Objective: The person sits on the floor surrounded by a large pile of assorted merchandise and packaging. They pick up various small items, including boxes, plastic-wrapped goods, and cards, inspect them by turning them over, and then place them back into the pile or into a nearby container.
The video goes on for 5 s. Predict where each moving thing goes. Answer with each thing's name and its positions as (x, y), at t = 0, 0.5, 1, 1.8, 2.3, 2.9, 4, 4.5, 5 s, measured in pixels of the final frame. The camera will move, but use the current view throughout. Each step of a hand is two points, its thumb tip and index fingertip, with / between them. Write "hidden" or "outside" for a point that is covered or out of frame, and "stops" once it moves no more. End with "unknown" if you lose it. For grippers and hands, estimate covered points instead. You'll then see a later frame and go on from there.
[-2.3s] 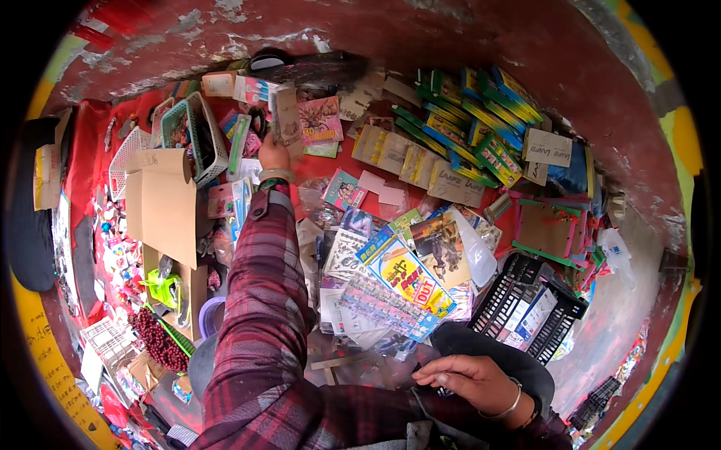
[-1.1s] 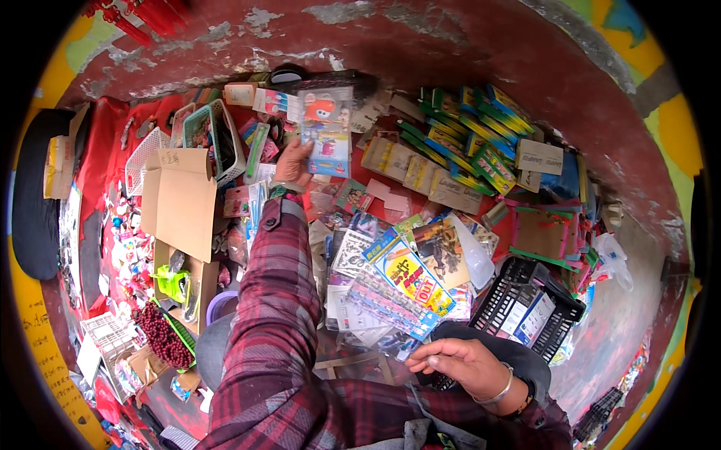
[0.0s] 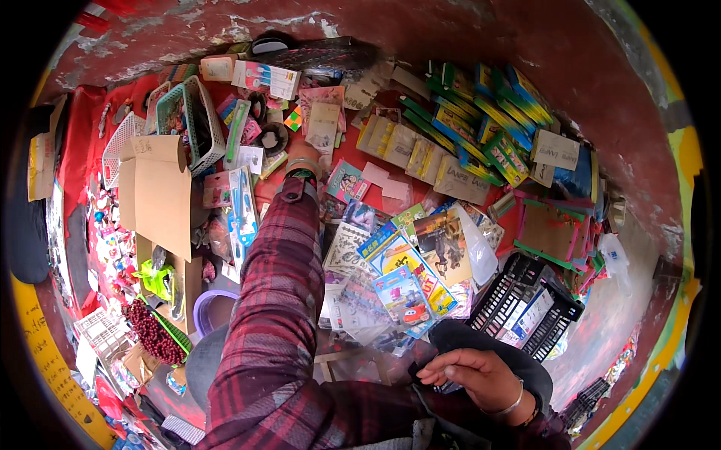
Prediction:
long pink plastic-wrapped packet: (322, 126) (327, 129) (318, 131) (496, 317) (500, 268) (501, 320) (430, 297) (396, 345) hidden
square pink cartoon packet: (322, 103) (322, 103) (316, 104) (549, 257) (528, 256) (554, 244) (508, 279) (467, 305) (393, 322)
left hand: (319, 155)/(303, 143) (318, 136)/(309, 132) (315, 128)/(313, 128) (484, 325)/(484, 280) (454, 321)/(481, 271) (445, 373)/(473, 293) (408, 316)/(424, 288) (400, 332)/(405, 306) (354, 315)/(355, 303)
right hand: (448, 371)/(428, 366) (447, 368)/(428, 364) (446, 373)/(427, 370) (538, 307)/(532, 289) (541, 294)/(530, 276) (568, 289)/(561, 270) (549, 313)/(548, 323) (509, 343)/(501, 337) (465, 317)/(457, 292)

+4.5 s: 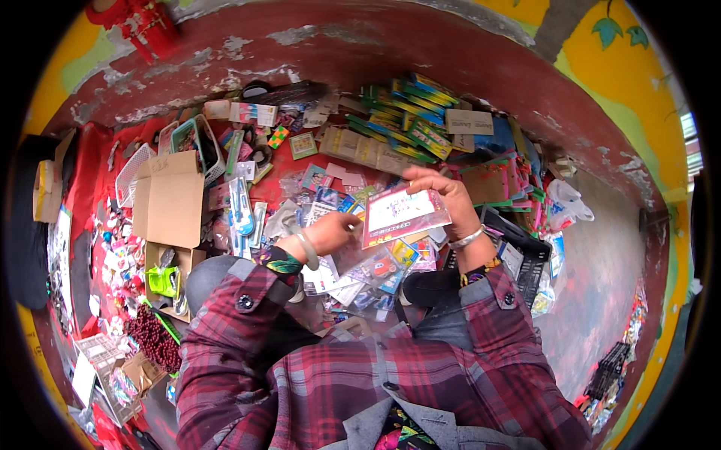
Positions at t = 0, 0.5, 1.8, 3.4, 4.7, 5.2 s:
square pink cartoon packet: (403, 214) (364, 277) stops
packaged red and blue yo-yo: hidden hidden (305, 113) (435, 136) (399, 183) (537, 140)
left hand: (357, 238)/(359, 226) (324, 240)/(325, 237) (300, 114)/(302, 106) (428, 165)/(430, 113) (393, 150)/(398, 156) (347, 152)/(353, 161)
right hand: (418, 195)/(411, 192) (408, 229)/(396, 212) (376, 257)/(366, 241) (463, 150)/(443, 126) (423, 187)/(422, 195) (535, 150)/(528, 152)

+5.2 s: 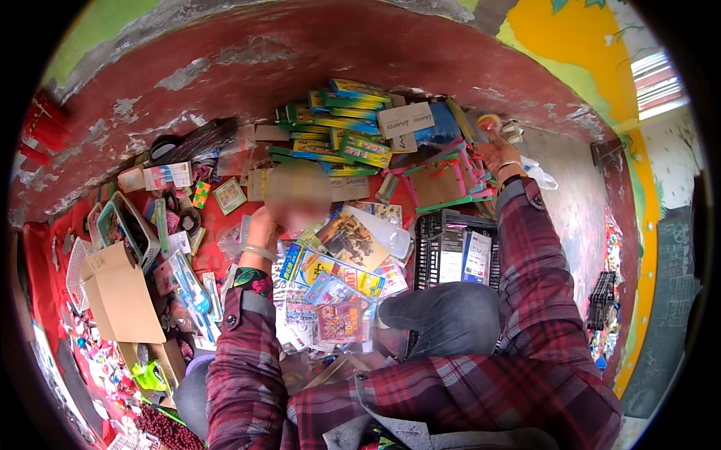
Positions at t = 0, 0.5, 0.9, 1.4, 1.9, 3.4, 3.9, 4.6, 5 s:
left hand: (278, 200)/(287, 208) (240, 196)/(244, 201) (187, 188)/(189, 191) (176, 185)/(182, 182) (181, 177)/(179, 176) (226, 159)/(225, 146) (199, 193)/(197, 183) (205, 182)/(194, 179) (214, 164)/(199, 173)
right hand: (487, 137)/(480, 142) (351, 332)/(339, 334) (344, 292)/(334, 299) (345, 273)/(332, 281) (346, 268)/(334, 278) (354, 273)/(341, 284) (356, 268)/(344, 281) (358, 269)/(343, 279) (349, 264)/(337, 275)

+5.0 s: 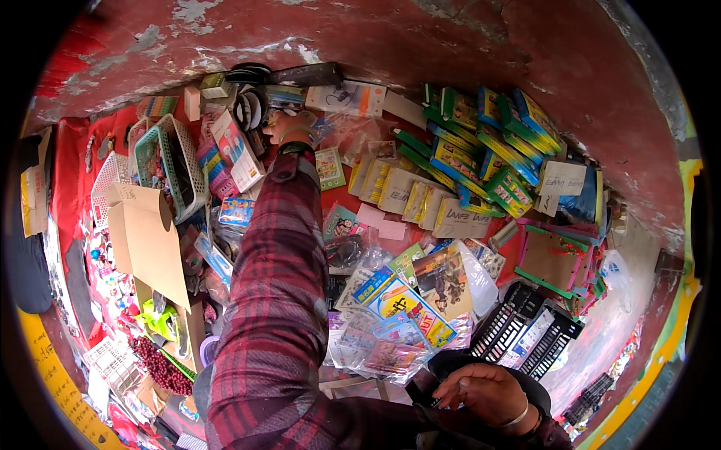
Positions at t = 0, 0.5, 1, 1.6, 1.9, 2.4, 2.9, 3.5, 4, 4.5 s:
red and white hanging packet: (289, 117) (289, 117) (292, 118) (324, 100) (345, 191) (338, 220) stops
small illustrated card pack: (291, 91) (291, 91) (291, 91) (291, 91) (291, 91) (297, 100) (293, 159) (332, 229) stops
slim blue-green pack: (286, 97) (286, 97) (286, 97) (286, 97) (286, 97) (286, 97) (286, 97) (286, 97) (292, 120) (318, 177)
left hand: (312, 113)/(288, 116) (334, 163)/(325, 153) (285, 136)/(281, 136) (319, 131)/(320, 121) (317, 196)/(331, 185) (288, 94)/(282, 80) (273, 164)/(279, 154) (297, 129)/(295, 121) (285, 130)/(285, 120) (286, 147)/(288, 144)
right hand: (464, 381)/(445, 385) (463, 392)/(443, 395) (467, 385)/(446, 389) (465, 387)/(445, 390) (463, 394)/(442, 397) (466, 381)/(446, 385) (463, 396)/(442, 398) (467, 395)/(448, 397) (464, 388)/(444, 392) (465, 399)/(444, 403)

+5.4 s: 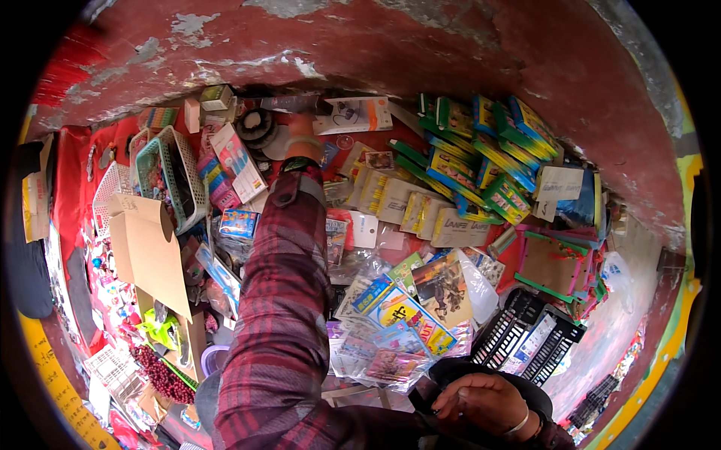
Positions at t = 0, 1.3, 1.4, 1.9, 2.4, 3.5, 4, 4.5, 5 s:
white and orange earphone box: (353, 115) outside outside outside outside outside outside outside outside
left hand: (317, 114)/(309, 107) (347, 355)/(344, 313) (347, 398)/(340, 358) (265, 432)/(295, 363) (249, 374)/(340, 302) (376, 444)/(398, 368) (282, 430)/(332, 364) outside/(220, 429) (418, 416)/(442, 421)

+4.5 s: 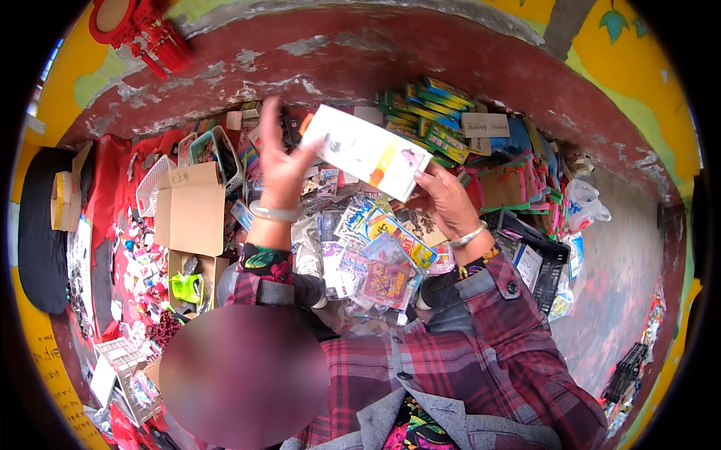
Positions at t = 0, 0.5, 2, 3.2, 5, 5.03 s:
white and orange earphone box: (366, 152) (375, 200) (387, 272) (391, 263) (408, 243) (408, 243)
left hand: (319, 141)/(284, 107) (385, 222)/(381, 170) (354, 287)/(404, 260) (365, 274)/(408, 243) (382, 258)/(401, 249) (382, 259)/(401, 248)
right hand: (417, 175)/(404, 163) (415, 197)/(402, 187) (410, 274)/(387, 250) (414, 267)/(400, 241) (432, 232)/(425, 220) (432, 232)/(425, 220)

